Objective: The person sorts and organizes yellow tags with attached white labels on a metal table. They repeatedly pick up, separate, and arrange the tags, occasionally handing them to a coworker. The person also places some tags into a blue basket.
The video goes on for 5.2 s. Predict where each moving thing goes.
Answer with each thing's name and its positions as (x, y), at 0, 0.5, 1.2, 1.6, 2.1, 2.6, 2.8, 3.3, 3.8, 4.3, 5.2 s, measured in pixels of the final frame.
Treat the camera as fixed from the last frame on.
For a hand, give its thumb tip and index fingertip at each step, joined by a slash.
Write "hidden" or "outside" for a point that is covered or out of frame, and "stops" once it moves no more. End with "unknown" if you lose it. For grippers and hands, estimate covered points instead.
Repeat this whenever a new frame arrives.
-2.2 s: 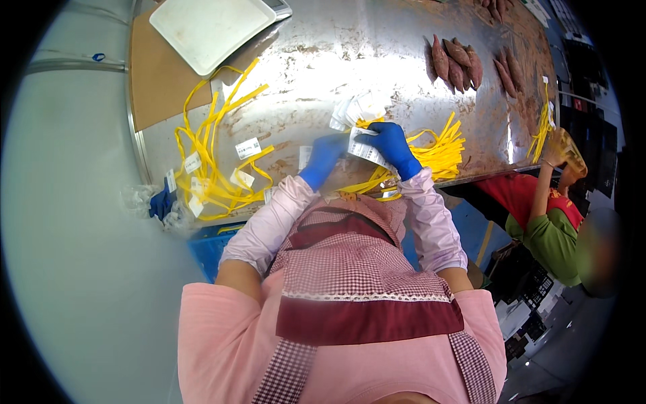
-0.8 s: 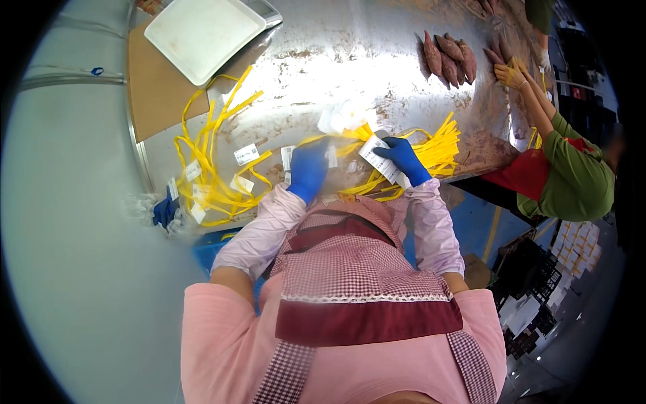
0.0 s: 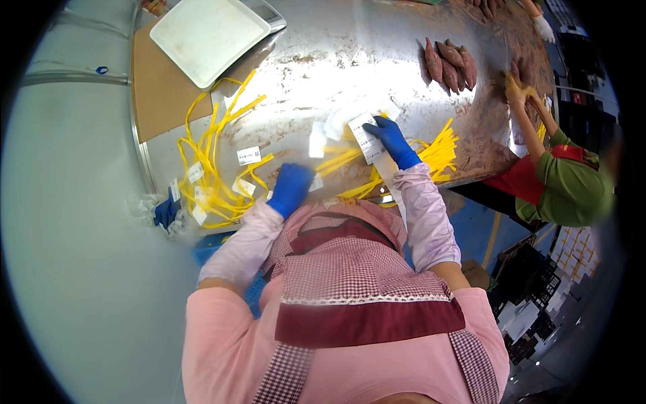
strip of white printed labels: (371, 144) (370, 150) (344, 163) (341, 162) (341, 159) (343, 159) (343, 159) (352, 158) (368, 161) (355, 159) (342, 151)
yellow tie with white tag: (314, 182) (301, 201) (301, 201) (301, 201) (301, 201) (301, 201) (301, 201) (301, 201) (301, 201) (301, 201) hidden
yellow tie with white tag: hidden hidden (323, 146) (324, 149) (326, 151) (327, 152) (327, 153) (321, 155) (307, 165) hidden hidden
yellow tie with white tag: hidden hidden hidden hidden hidden hidden hidden hidden (332, 128) (320, 140) (328, 136)
left hand: (310, 178)/(310, 176) (311, 152)/(298, 155) (317, 155)/(318, 152) (317, 157)/(321, 153) (322, 162)/(326, 155) (323, 161)/(328, 155) (323, 161)/(329, 155) (315, 154)/(316, 149) (298, 151)/(291, 143) (317, 144)/(314, 139) (321, 149)/(323, 145)
right hand: (366, 125)/(364, 121) (365, 138)/(362, 128) (338, 150)/(338, 143) (334, 152)/(341, 149) (332, 151)/(342, 147) (332, 151)/(343, 147) (331, 151)/(343, 146) (351, 159)/(354, 151) (361, 150)/(360, 144) (346, 148)/(344, 140) (334, 146)/(344, 139)

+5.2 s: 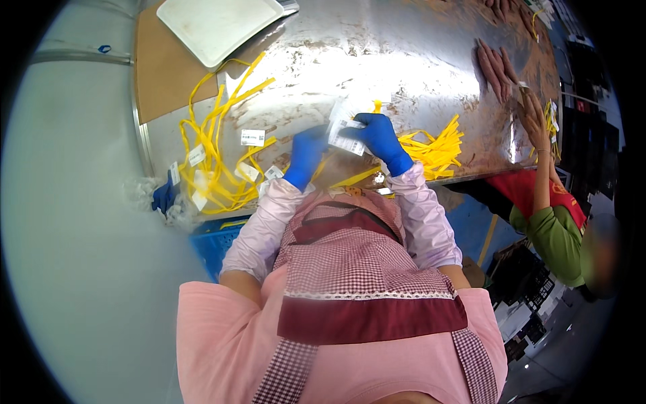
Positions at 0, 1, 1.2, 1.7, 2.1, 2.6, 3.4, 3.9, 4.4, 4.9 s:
strip of white printed labels: (349, 139) (352, 137) (352, 137) (359, 137) (355, 137) (354, 137) (354, 138) (354, 138) (373, 144) (379, 148)
yellow tie with white tag: (336, 123) (339, 121) (338, 121) (335, 123) (339, 130) (339, 130) (339, 132) (340, 132) (331, 135) (317, 154)
left hand: (328, 136)/(330, 132) (332, 138)/(333, 128) (332, 137)/(335, 128) (326, 134)/(326, 124) (333, 137)/(334, 127) (335, 138)/(337, 129) (334, 141)/(337, 133) (335, 139)/(340, 132) (324, 135)/(325, 132) (312, 151)/(311, 133)
right hand: (342, 133)/(352, 127) (344, 132)/(355, 124) (345, 131)/(355, 124) (354, 132)/(360, 128) (348, 134)/(359, 122) (347, 133)/(358, 121) (348, 134)/(359, 124) (348, 133)/(358, 122) (369, 141)/(373, 136) (375, 132)/(372, 130)

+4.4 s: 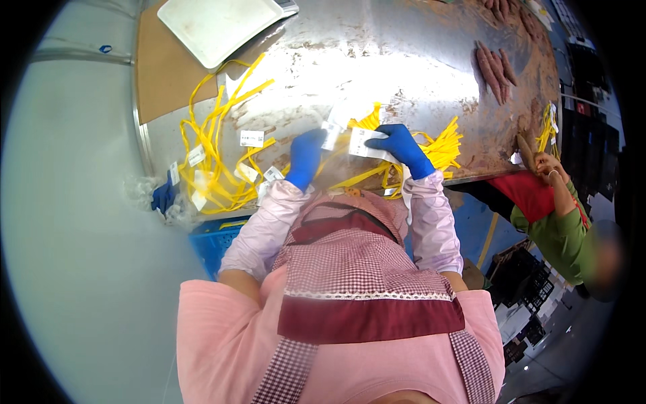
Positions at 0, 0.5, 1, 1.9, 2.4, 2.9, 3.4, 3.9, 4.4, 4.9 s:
strip of white printed labels: (371, 145) (378, 149) (375, 153) (367, 165) (376, 161) (378, 155) (377, 151) (377, 144) (338, 146) (339, 148)
yellow tie with white tag: (330, 136) (317, 155) (323, 158) (252, 177) stops
yellow tie with white tag: hidden (339, 117) (339, 117) (339, 117) (339, 117) (339, 117) (343, 113) (285, 121) (320, 128) (326, 135)
left hand: (323, 136)/(324, 133) (311, 152)/(310, 134) (313, 167)/(314, 164) (357, 155)/(355, 151) (346, 125)/(333, 116) (332, 146)/(325, 135) (347, 114)/(340, 117) (289, 125)/(285, 124) (314, 138)/(313, 126) (318, 144)/(321, 131)
right hand: (368, 142)/(372, 138) (374, 134)/(371, 131) (369, 128)/(368, 126) (365, 154)/(364, 145) (375, 144)/(374, 147) (377, 138)/(373, 133) (376, 135)/(373, 130) (376, 126)/(372, 122) (337, 137)/(332, 126) (340, 141)/(339, 134)

